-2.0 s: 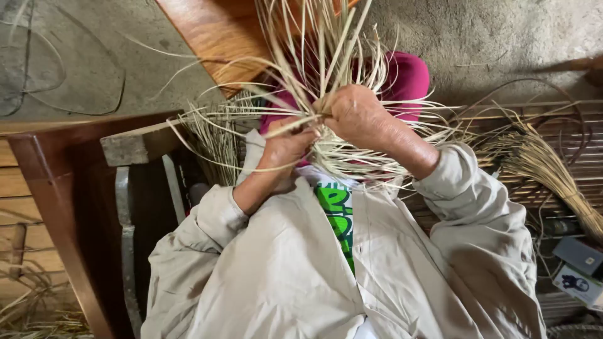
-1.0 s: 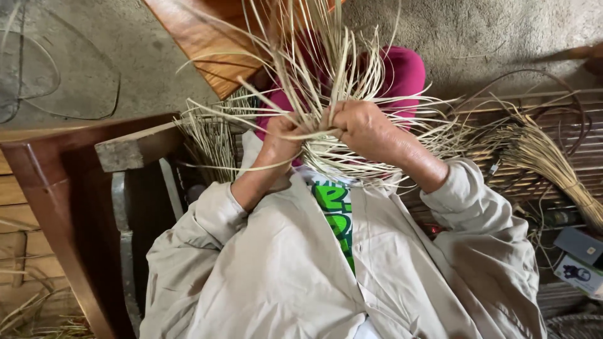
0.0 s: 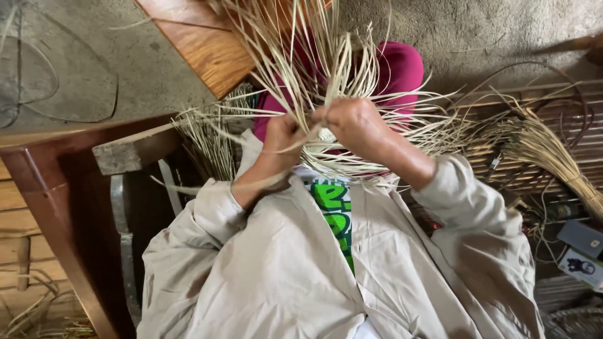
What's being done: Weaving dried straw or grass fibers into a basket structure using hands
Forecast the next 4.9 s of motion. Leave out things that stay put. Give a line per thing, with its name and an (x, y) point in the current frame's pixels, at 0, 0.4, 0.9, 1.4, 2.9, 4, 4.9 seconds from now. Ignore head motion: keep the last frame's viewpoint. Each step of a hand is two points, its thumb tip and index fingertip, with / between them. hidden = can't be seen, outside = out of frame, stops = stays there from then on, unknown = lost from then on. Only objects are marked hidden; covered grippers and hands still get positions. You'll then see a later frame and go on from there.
partly woven straw basket: (328, 129) (329, 128) (327, 129) (333, 129) (343, 84) (335, 80) (326, 105)
left hand: (320, 127)/(322, 126) (327, 130)/(327, 123) (313, 127)/(315, 128) (321, 131)/(324, 125) (308, 105)/(311, 98) (323, 91)/(317, 79) outside
right hand: (320, 123)/(327, 132) (318, 109)/(319, 116) (322, 136)/(325, 134) (321, 111)/(322, 116) (319, 124)/(307, 89) (395, 101)/(449, 72) (306, 149)/(318, 151)

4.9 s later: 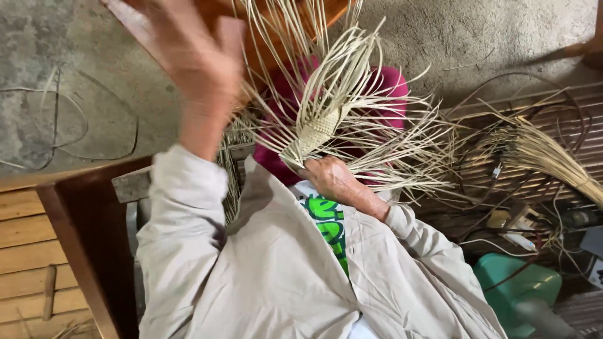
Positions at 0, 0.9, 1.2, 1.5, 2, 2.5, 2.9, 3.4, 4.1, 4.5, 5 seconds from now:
partly woven straw basket: (318, 129) (323, 129) (284, 111) (305, 104) (313, 106) (313, 108) (313, 106) (317, 116) stops
left hand: (231, 13)/outside (358, 41)/(361, 20) unknown
right hand: (301, 171)/(313, 172) (298, 176)/(307, 173) (300, 171)/(305, 167) (300, 160)/(308, 165) (306, 168)/(311, 176) (309, 142)/(307, 134) (300, 127)/(296, 120) (238, 209)/(231, 197) (304, 144)/(321, 158) (301, 146)/(319, 161) (299, 149)/(312, 159)

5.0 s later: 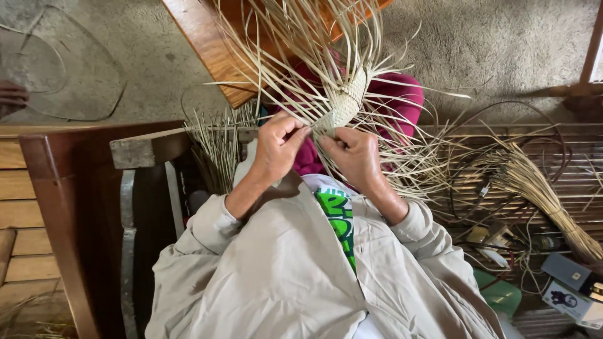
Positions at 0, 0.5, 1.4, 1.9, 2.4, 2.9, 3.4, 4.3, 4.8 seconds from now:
left hand: (311, 130)/(304, 134) (309, 130)/(307, 132) (313, 129)/(315, 126) (319, 123)/(317, 123) (318, 120)/(318, 117) (324, 127)/(321, 123) (317, 119)/(317, 119) (319, 119)/(315, 116) (316, 122)/(315, 124)
right hand: (317, 139)/(328, 151) (371, 136)/(371, 129) (311, 115)/(307, 117) (316, 125)/(315, 125) (318, 132)/(315, 126) (310, 123)/(311, 118) (323, 129)/(318, 122) (330, 123)/(315, 120) (311, 122)/(310, 117)

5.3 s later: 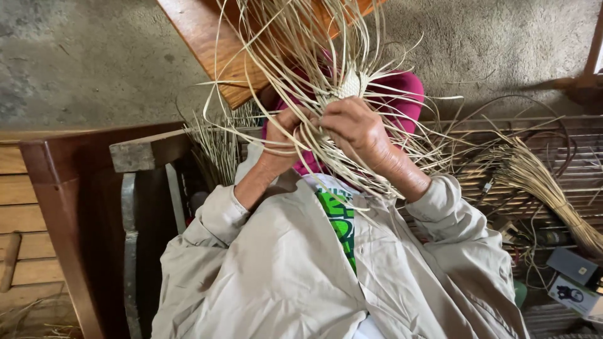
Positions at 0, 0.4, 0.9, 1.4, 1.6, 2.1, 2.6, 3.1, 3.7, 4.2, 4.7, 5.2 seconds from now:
left hand: (322, 120)/(321, 121) (322, 124)/(319, 115) (320, 118)/(321, 116) (325, 121)/(324, 113) (324, 122)/(325, 113) (309, 117)/(313, 114) (314, 116)/(317, 117) (311, 116)/(315, 117) (325, 115)/(325, 112) (323, 126)/(321, 115) (319, 115)/(319, 112) (327, 117)/(324, 111)
right hand: (327, 124)/(321, 121) (314, 116)/(312, 114) (327, 116)/(320, 112) (326, 117)/(320, 120) (311, 114)/(315, 116) (309, 111)/(314, 109) (324, 118)/(323, 118) (321, 106)/(324, 105) (317, 118)/(315, 112) (301, 145)/(318, 93) (425, 105)/(410, 67) (330, 188)/(315, 180)

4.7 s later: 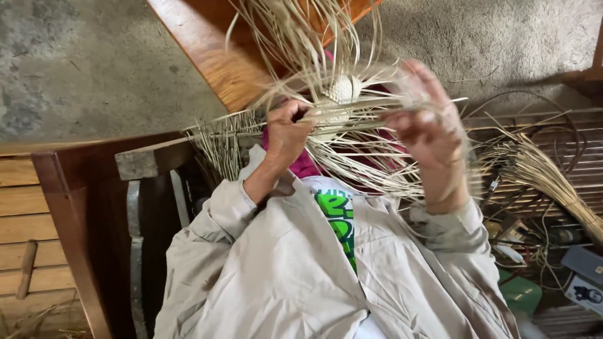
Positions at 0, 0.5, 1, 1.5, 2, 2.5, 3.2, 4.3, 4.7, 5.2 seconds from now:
left hand: (316, 118)/(316, 115) (324, 119)/(321, 113) (301, 97)/(300, 95) (304, 108)/(307, 100) (303, 106)/(313, 95) (185, 47)/(188, 46) (327, 109)/(322, 102) (331, 113)/(315, 112) (302, 126)/(305, 139) (308, 128)/(294, 127)
right hand: (416, 104)/(401, 67) (326, 189)/(312, 181) (336, 158)/(345, 159) (338, 158)/(350, 139) (352, 174)/(357, 142) (339, 157)/(346, 162) (342, 151)/(344, 150) (294, 167)/(281, 149) (327, 133)/(331, 144) (329, 132)/(332, 144)

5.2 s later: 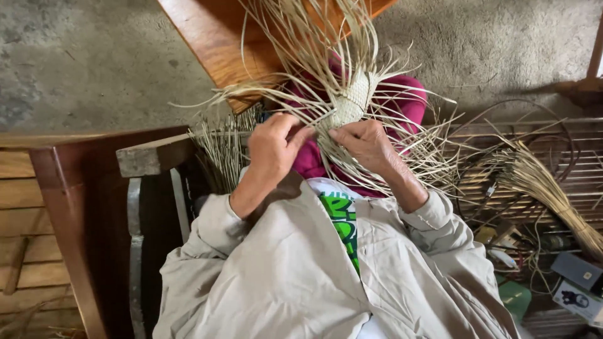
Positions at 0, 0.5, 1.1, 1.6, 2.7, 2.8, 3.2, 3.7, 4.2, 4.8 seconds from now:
left hand: (313, 131)/(298, 129) (312, 135)/(307, 141) (320, 132)/(318, 139) (312, 130)/(313, 134) (317, 125)/(321, 127) (318, 127)/(321, 127) (315, 126)/(318, 127) (316, 130)/(315, 132) (323, 130)/(323, 131) (326, 135)/(323, 135)
right hand: (333, 135)/(336, 147) (332, 142)/(336, 138) (323, 172)/(329, 139) (340, 146)/(343, 122) (318, 128)/(317, 130) (319, 128)/(321, 128) (312, 127)/(319, 121) (310, 124)/(329, 125) (313, 124)/(322, 126) (306, 129)/(334, 128)

